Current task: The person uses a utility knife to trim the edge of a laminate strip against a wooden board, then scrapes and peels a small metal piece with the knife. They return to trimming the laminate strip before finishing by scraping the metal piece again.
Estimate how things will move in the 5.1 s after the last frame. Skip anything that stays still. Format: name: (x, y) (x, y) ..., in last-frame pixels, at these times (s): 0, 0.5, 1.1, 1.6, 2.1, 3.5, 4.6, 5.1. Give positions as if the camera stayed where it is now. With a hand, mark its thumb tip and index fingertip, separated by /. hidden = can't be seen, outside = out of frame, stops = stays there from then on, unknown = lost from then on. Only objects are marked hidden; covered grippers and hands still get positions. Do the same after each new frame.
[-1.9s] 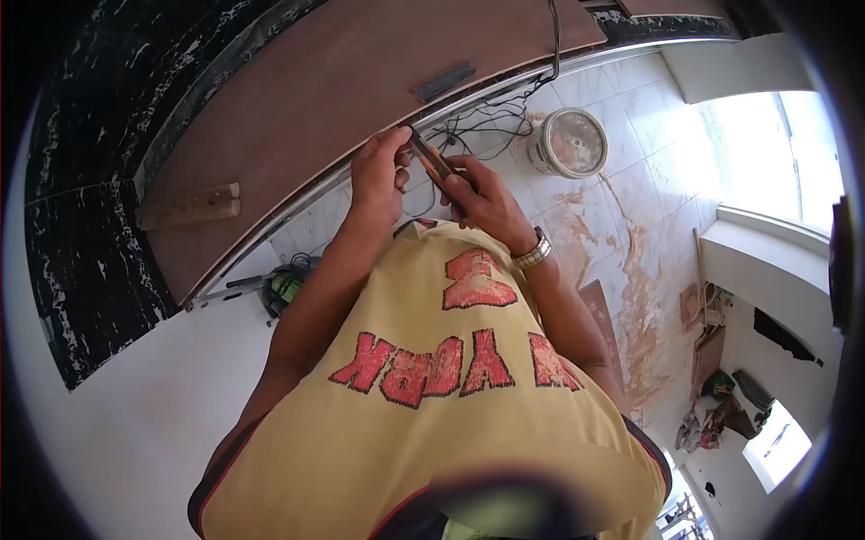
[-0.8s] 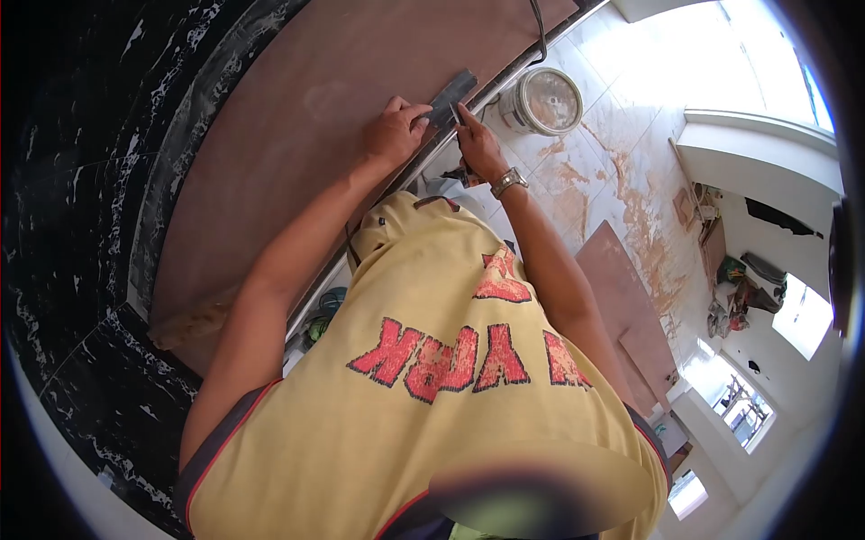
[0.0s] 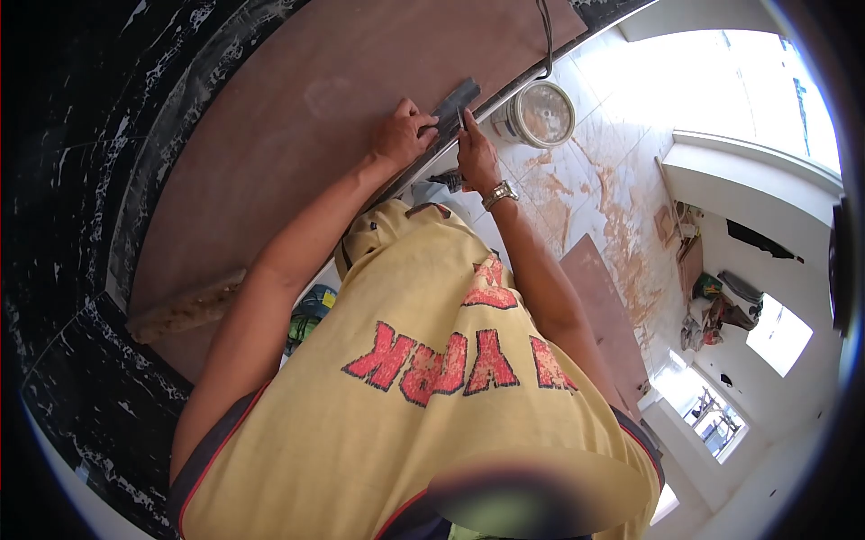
orange and black utility knife: (465, 127) (476, 124) (507, 144) (515, 123) (514, 118) (473, 109) (525, 63) (529, 61)
left hand: (434, 133)/(434, 121) (430, 129)/(435, 120) (450, 117)/(449, 110) (461, 106)/(466, 109) (442, 126)/(440, 124) (436, 134)/(433, 132) (434, 136)/(431, 136) (426, 139)/(436, 131)
right hand: (463, 133)/(465, 112) (474, 124)/(471, 105) (503, 116)/(486, 114) (593, 144)/(521, 111) (472, 112)/(474, 113) (462, 104)/(461, 99) (492, 68)/(492, 67) (480, 75)/(481, 76)

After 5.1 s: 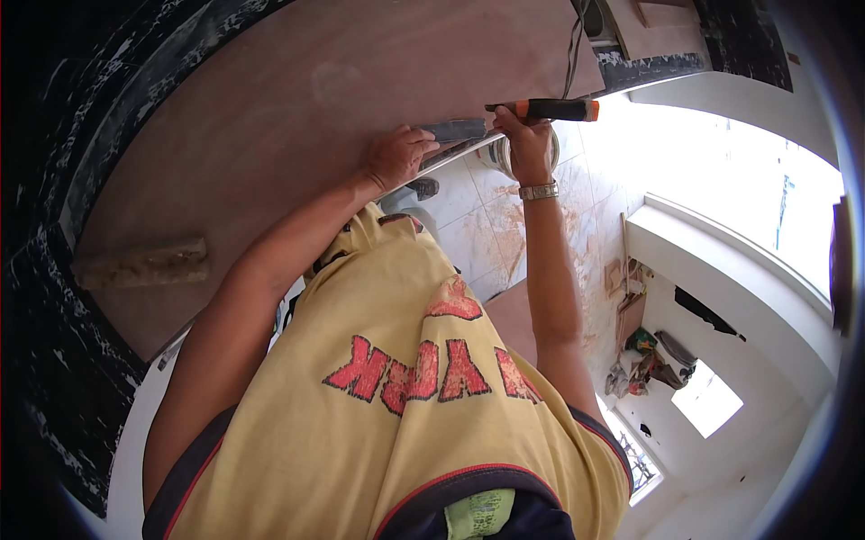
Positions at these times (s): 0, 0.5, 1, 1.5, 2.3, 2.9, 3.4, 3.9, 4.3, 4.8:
orange and black utility knife: (550, 109) (507, 124) (487, 122) (527, 126) (530, 125) (558, 112) (549, 133) (578, 132) (564, 117) (557, 123)
small dark grey strip: (453, 131) (451, 122) (454, 126) (477, 123) (488, 118) (513, 122) (523, 116) stops
left hand: (422, 152)/(435, 146) (423, 149)/(435, 143) (425, 149)/(437, 143) (455, 147)/(465, 134) (462, 142)/(473, 134) (492, 141)/(500, 133) (502, 140)/(508, 133) stops
right hand: (499, 108)/(499, 108) (481, 124)/(479, 116) (464, 126)/(466, 125) (495, 117)/(497, 125) (500, 114)/(501, 122) (532, 109)/(533, 116) (528, 121)/(527, 125) (543, 112)/(545, 121) (538, 111)/(539, 118) (534, 116)/(535, 123)

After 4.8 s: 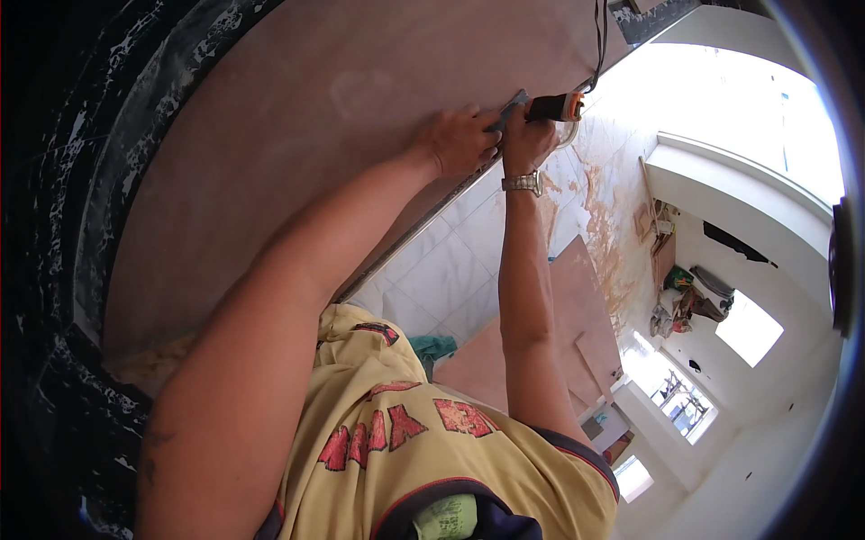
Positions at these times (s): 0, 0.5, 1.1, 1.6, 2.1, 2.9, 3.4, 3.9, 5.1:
orange and black utility knife: (550, 108) (547, 112) (552, 94) (539, 131) (544, 91) (588, 144) (605, 152) (605, 145) (543, 117)
right hand: (520, 107)/(523, 112) (518, 104)/(520, 113) (520, 94)/(522, 105) (511, 116)/(513, 124) (518, 92)/(523, 101) (568, 117)/(566, 120) (591, 133)/(590, 135) (553, 117)/(549, 121) (513, 108)/(517, 112)

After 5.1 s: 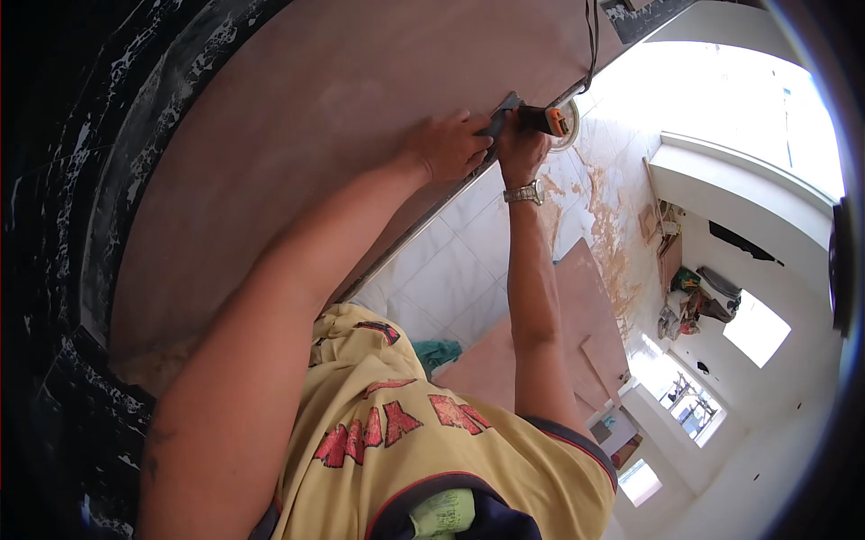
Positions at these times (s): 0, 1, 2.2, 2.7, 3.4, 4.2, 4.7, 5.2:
orange and black utility knife: (539, 120) (533, 135) (543, 105) (572, 112) (553, 99) (548, 96) (534, 125) (543, 102)
right hand: (509, 112)/(513, 116) (506, 117)/(511, 124) (513, 101)/(519, 106) (521, 94)/(529, 101) (518, 100)/(526, 100) (515, 101)/(517, 103) (505, 113)/(507, 117) (518, 99)/(524, 103)

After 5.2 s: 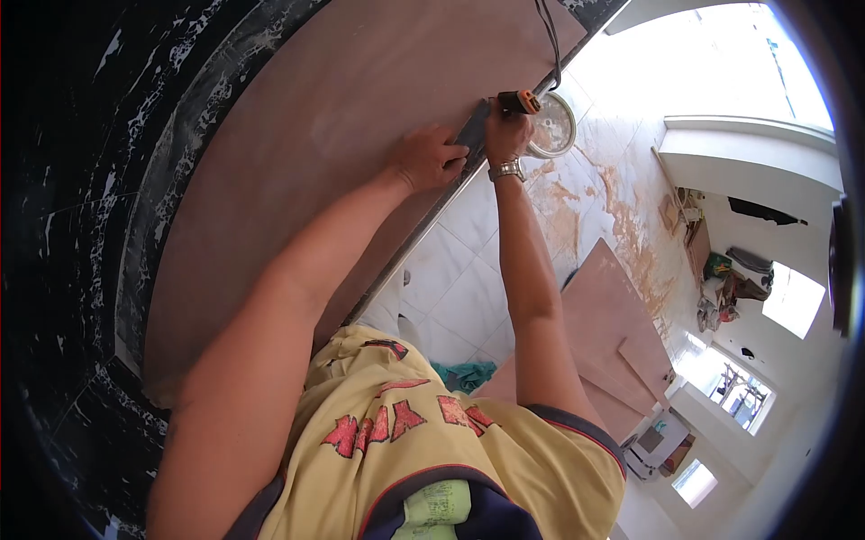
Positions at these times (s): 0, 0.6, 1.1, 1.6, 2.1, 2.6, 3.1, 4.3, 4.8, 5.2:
orange and black utility knife: (515, 103) (623, 426) (559, 454) (566, 466) (562, 466) (551, 480) (581, 199) (501, 127) (507, 95) (520, 95)
small dark grey strip: (474, 127) (507, 165) (493, 183) (493, 183) (493, 183) (493, 183) (476, 144) (471, 126) (465, 134) (466, 134)
left hand: (460, 163)/(464, 155) (500, 180)/(503, 173) (546, 447)/(559, 437) (555, 464)/(561, 458) (555, 445)/(565, 435) (555, 427)/(569, 423) (447, 155)/(460, 147) (441, 165)/(459, 158) stops
right hand: (491, 105)/(498, 108) (622, 408)/(617, 406) (562, 441)/(551, 444) (567, 454)/(556, 457) (561, 441)/(555, 443) (551, 429)/(567, 442) (520, 189)/(522, 189) (478, 128)/(483, 124) (484, 105)/(488, 107) (488, 103)/(494, 101)

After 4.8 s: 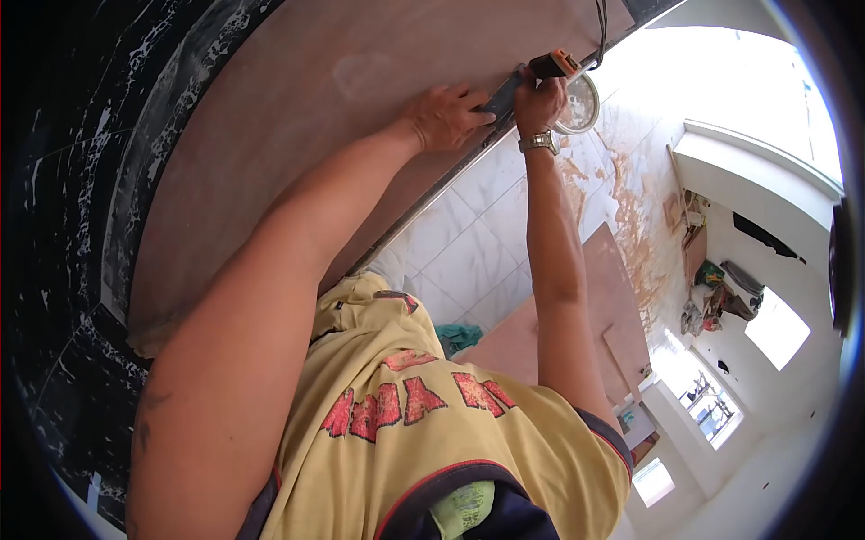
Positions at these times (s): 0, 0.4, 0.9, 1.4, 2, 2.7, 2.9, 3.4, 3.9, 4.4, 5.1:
orange and black utility knife: (550, 65) (563, 68) (536, 87) (555, 72) (538, 104) (545, 91) (558, 68) (523, 118) (547, 90) (546, 82) (568, 71)
right hand: (524, 71)/(528, 73) (527, 68)/(534, 69) (509, 91)/(516, 88) (526, 75)/(529, 76) (506, 100)/(510, 99) (510, 92)/(518, 91) (531, 71)/(535, 72) (504, 106)/(511, 101) (519, 87)/(523, 89) (521, 84)/(525, 84) (525, 73)/(536, 78)

